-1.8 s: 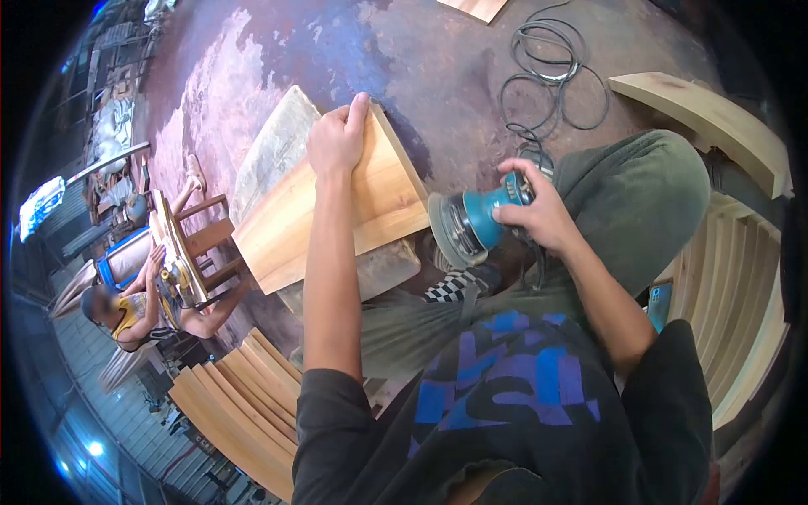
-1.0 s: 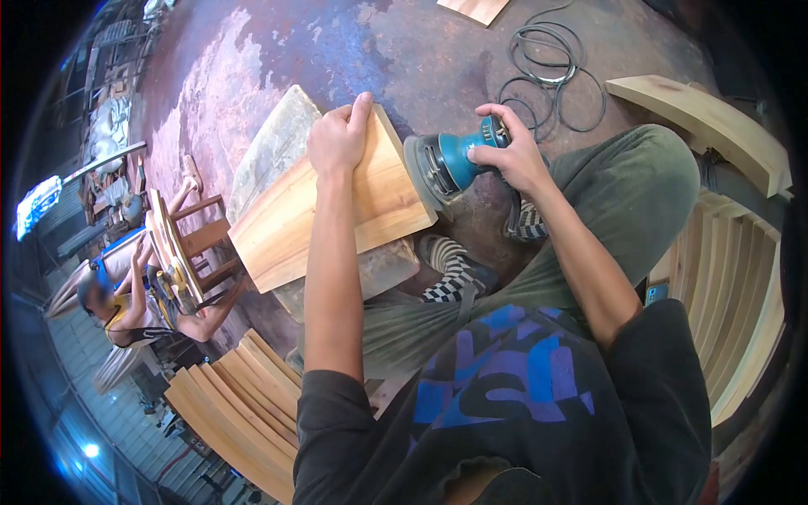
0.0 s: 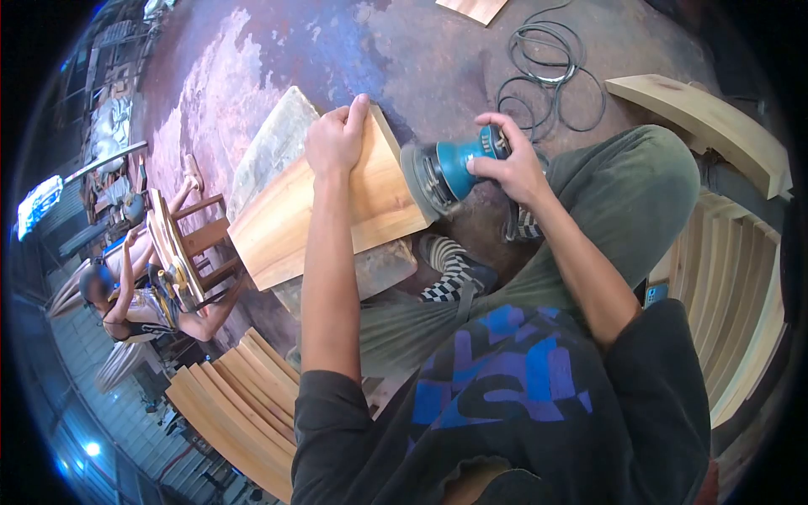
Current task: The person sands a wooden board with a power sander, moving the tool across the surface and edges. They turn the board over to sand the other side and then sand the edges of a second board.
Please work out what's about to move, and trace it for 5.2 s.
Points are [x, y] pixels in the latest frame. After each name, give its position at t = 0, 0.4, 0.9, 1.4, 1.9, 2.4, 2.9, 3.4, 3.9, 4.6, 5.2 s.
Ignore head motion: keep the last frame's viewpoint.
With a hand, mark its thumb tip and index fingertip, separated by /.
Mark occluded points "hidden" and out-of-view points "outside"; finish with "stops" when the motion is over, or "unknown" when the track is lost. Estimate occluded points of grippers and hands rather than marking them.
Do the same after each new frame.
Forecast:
teal power sander: [454, 169] [476, 224] [472, 216] [466, 198] [462, 187] [430, 124] [439, 139] [450, 161] [460, 184] [427, 113] [430, 122]
right hand: [473, 163]/[479, 122] [493, 216]/[496, 173] [489, 204]/[491, 164] [483, 186]/[485, 148] [477, 176]/[482, 139] [446, 113]/[455, 76] [452, 131]/[462, 90] [462, 156]/[473, 112] [473, 179]/[484, 136] [439, 103]/[450, 67] [444, 115]/[455, 78]

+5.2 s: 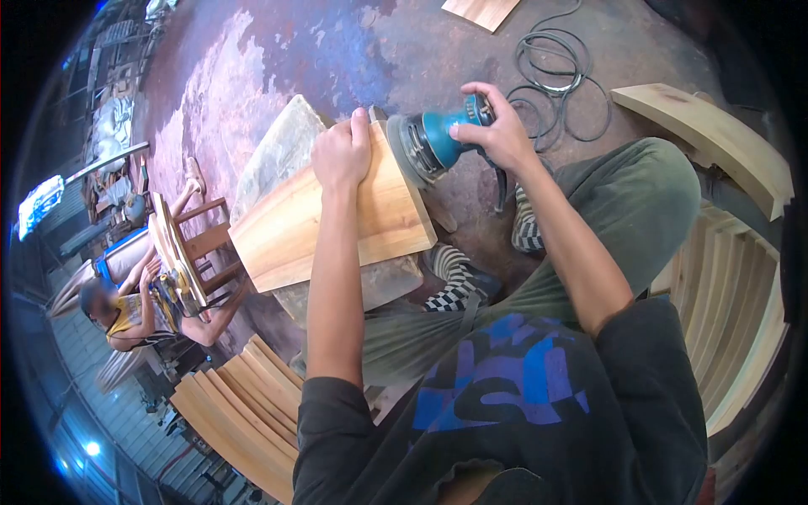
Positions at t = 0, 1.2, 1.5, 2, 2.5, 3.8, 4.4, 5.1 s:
teal power sander: [439, 138] [448, 161] [463, 198] [452, 168] [442, 147] [464, 219] [457, 184] [454, 181]
curved wooden board: [341, 215] [339, 214] [336, 215] [323, 217] [312, 227] [318, 223] [337, 214] [341, 213]
right hand: [454, 131]/[465, 92] [462, 156]/[475, 113] [478, 195]/[489, 151] [461, 160]/[471, 120] [440, 130]/[455, 100] [471, 210]/[486, 167] [465, 179]/[483, 138] [465, 177]/[481, 131]

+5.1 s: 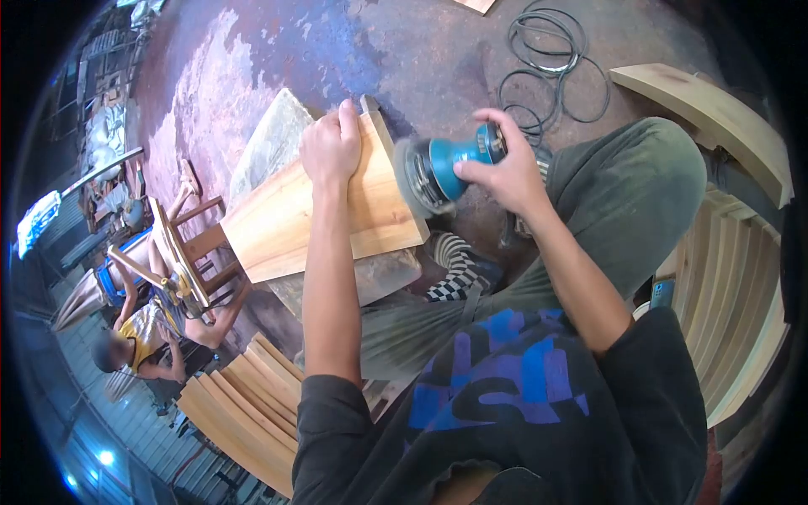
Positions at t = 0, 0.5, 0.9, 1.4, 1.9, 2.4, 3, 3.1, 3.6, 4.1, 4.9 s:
teal power sander: [448, 168] [431, 125] [446, 157] [433, 131] [465, 208] [453, 177] [456, 183] [453, 173] [434, 133] [430, 124] [479, 204]
curved wooden board: [333, 207] [333, 206] [331, 207] [329, 207] [329, 207] [327, 207] [327, 207] [327, 206] [327, 207] [325, 208] [289, 240]
left hand: [347, 100]/[351, 123] [348, 99]/[350, 123] [348, 97]/[346, 128] [348, 100]/[351, 123] [347, 99]/[351, 124] [347, 100]/[352, 127] [348, 98]/[347, 130] [347, 98]/[347, 130] [348, 98]/[348, 126] [348, 100]/[347, 128] [345, 138]/[329, 117]
right hand: [459, 164]/[475, 114] [444, 118]/[461, 75] [457, 154]/[473, 105] [445, 124]/[461, 80] [475, 203]/[486, 158] [468, 177]/[480, 134] [466, 178]/[480, 134] [465, 173]/[479, 130] [448, 133]/[463, 93] [442, 118]/[456, 77] [485, 199]/[494, 144]

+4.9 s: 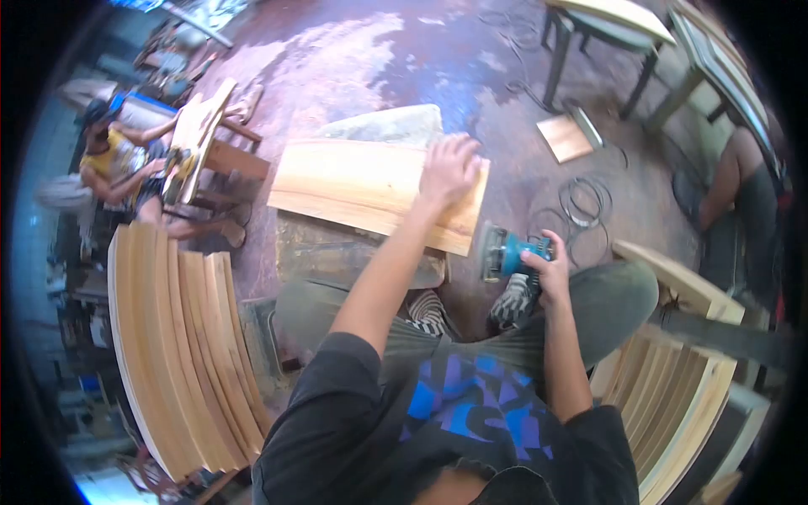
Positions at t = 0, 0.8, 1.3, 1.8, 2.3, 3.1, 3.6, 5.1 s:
teal power sander: [515, 255] [570, 206] [591, 206] [562, 217] [520, 224] [523, 199] [527, 187] [516, 228]
curved wooden board: [376, 189] [313, 122] [365, 186] [384, 192] [414, 188] [386, 188] [381, 190] [419, 192]
left hand: [479, 161]/[474, 144] [320, 116]/[309, 121] [224, 187]/[240, 177] [299, 170]/[287, 171] [485, 156]/[472, 157] [473, 144]/[460, 161] stops
right hand: [524, 250]/[543, 227] [580, 206]/[600, 184] [598, 208]/[620, 191] [573, 215]/[591, 195] [530, 227]/[545, 205] [536, 190]/[543, 181] [539, 178]/[544, 170] [523, 230]/[544, 212]

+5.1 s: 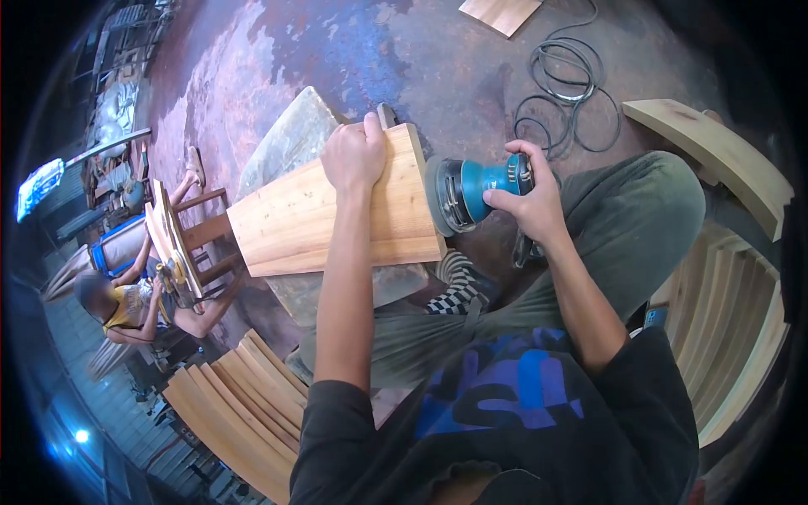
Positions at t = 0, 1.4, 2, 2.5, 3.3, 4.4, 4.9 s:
teal power sander: [477, 191] [468, 160] [466, 151] [464, 140] [451, 97] [460, 140] [469, 166]
right hand: [488, 191]/[507, 145] [481, 157]/[497, 119] [480, 144]/[494, 108] [479, 133]/[492, 95] [466, 92]/[482, 56] [475, 135]/[489, 95] [481, 162]/[497, 125]

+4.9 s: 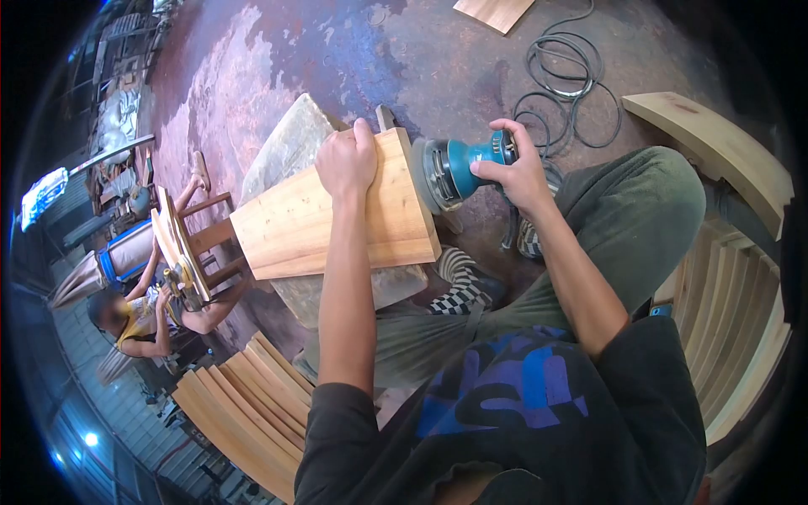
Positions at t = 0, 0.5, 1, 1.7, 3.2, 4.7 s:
teal power sander: [463, 168] [467, 188] [470, 192] [448, 140] [462, 176] [456, 155]
right hand: [475, 164]/[491, 126] [479, 185]/[496, 145] [480, 190]/[496, 152] [461, 133]/[477, 90] [472, 172]/[490, 133] [469, 144]/[480, 105]

